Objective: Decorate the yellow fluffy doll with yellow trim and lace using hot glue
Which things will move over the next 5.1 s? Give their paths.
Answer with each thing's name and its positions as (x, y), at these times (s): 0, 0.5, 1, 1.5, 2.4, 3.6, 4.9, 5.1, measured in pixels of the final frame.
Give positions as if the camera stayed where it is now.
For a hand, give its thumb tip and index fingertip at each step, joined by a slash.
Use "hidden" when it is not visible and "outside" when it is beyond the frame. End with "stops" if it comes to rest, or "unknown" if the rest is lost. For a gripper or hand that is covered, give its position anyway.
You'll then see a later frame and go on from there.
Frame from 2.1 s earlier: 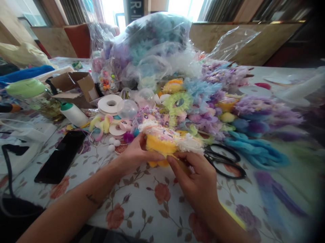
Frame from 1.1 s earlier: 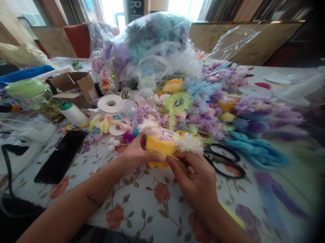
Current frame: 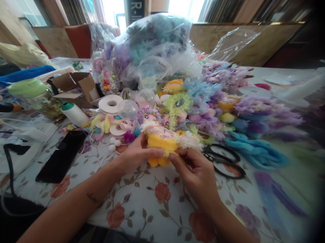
yellow fluffy doll: (164, 142) (163, 142) (163, 141) (164, 140) (164, 141) (169, 146) (159, 137) (155, 134)
yellow trim strip: (174, 155) (173, 154) (173, 155) (175, 158) (174, 158) (179, 159) (176, 150) (162, 154)
left hand: (167, 152)/(163, 134) (168, 157)/(163, 135) (169, 158)/(164, 137) (167, 153)/(159, 133) (165, 153)/(162, 134) (164, 149)/(167, 135) (156, 134)/(154, 122) (154, 132)/(152, 123)
right hand: (171, 152)/(174, 159) (171, 154)/(174, 159) (173, 153)/(178, 155) (177, 150)/(178, 137) (177, 150)/(177, 138) (170, 156)/(194, 128) (178, 152)/(178, 141) (173, 162)/(164, 156)

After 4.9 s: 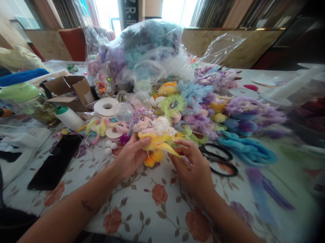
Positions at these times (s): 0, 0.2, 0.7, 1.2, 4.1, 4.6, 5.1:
yellow fluffy doll: (154, 139) (151, 136) (151, 137) (151, 139) (148, 137) stops
yellow trim strip: (171, 151) (157, 155) (158, 156) (180, 178) (162, 170) stops
white hot glue gun: hidden hidden hidden outside (196, 180) (197, 179) (198, 178)
left hand: (151, 136)/(150, 124) (149, 133)/(147, 125) (156, 147)/(151, 123) (159, 146)/(150, 128) (156, 146)/(146, 127) stops
right hand: (173, 153)/(173, 142) (168, 163)/(160, 158) (162, 163)/(158, 160) (294, 163)/(287, 161) (174, 189)/(173, 190) unknown

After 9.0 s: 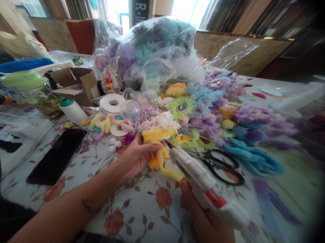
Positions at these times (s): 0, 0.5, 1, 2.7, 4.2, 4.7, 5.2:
yellow fluffy doll: (157, 136) (157, 136) (157, 135) (157, 135) (158, 139) (158, 138) (160, 142)
yellow trim strip: (171, 173) (171, 174) (171, 175) (167, 180) (180, 188) (163, 156) (169, 158)
white hot glue gun: hidden hidden (207, 184) (207, 187) outside hidden hidden
left hand: (160, 146)/(155, 126) (160, 145)/(155, 126) (160, 144)/(156, 125) (160, 146)/(157, 128) (163, 150)/(155, 128) (163, 149)/(153, 129) (167, 156)/(154, 127)

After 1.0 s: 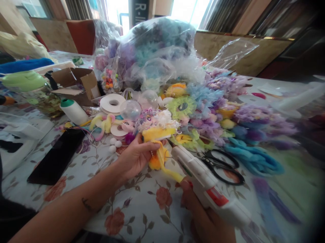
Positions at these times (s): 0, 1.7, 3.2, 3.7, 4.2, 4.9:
yellow fluffy doll: (157, 135) (157, 135) (158, 139) (158, 137) (160, 142) (161, 143)
yellow trim strip: (171, 174) (167, 179) (180, 188) (163, 156) (169, 158) (178, 158)
white hot glue gun: (207, 184) (207, 186) outside hidden hidden hidden
left hand: (160, 144)/(156, 125) (161, 146)/(157, 128) (163, 149)/(155, 128) (163, 149)/(153, 129) (167, 155)/(154, 127) (168, 152)/(157, 132)
right hand: (184, 182)/(186, 204) (184, 182)/(182, 187) unknown

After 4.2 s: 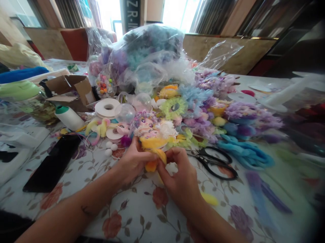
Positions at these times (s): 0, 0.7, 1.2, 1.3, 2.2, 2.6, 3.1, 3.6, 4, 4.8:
yellow fluffy doll: (154, 142) (155, 143) (155, 145) (155, 145) (155, 146) (155, 146) (155, 146) (159, 148) stops
yellow trim strip: (162, 157) (171, 157) (175, 161) (174, 161) (175, 162) stops
left hand: (160, 155)/(148, 129) (161, 152)/(151, 133) (163, 153)/(152, 129) (164, 154)/(153, 131) (165, 157)/(152, 135) (164, 156)/(153, 135) (162, 158)/(153, 136) (164, 157)/(154, 137) (164, 159)/(153, 137) (165, 160)/(154, 137)
right hand: (161, 159)/(165, 156) (173, 158)/(167, 155) (167, 156)/(167, 158) (167, 156)/(166, 158) (167, 157)/(168, 161) (167, 158)/(168, 162) (167, 159)/(169, 162) (168, 160)/(169, 163) (167, 159)/(169, 162) (168, 158)/(171, 167)

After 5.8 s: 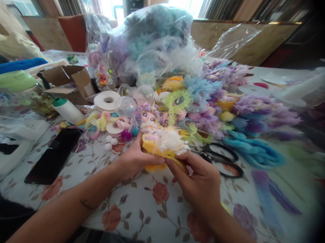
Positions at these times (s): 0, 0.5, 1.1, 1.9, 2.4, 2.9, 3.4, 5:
yellow trim strip: (177, 163) (177, 162) (178, 162) (189, 178) (198, 190) (194, 185) (196, 187) hidden
left hand: (168, 161)/(158, 126) (165, 153)/(159, 128) (166, 159)/(158, 131) (172, 162)/(158, 132) (167, 163)/(155, 127) (169, 156)/(158, 127) (166, 155)/(161, 129) (169, 160)/(158, 128)
right hand: (168, 158)/(171, 165) (167, 156)/(173, 167) (169, 157)/(178, 170) (168, 160)/(179, 130) (167, 163)/(170, 137) (169, 158)/(171, 139) (170, 161)/(174, 146) (168, 161)/(169, 141)

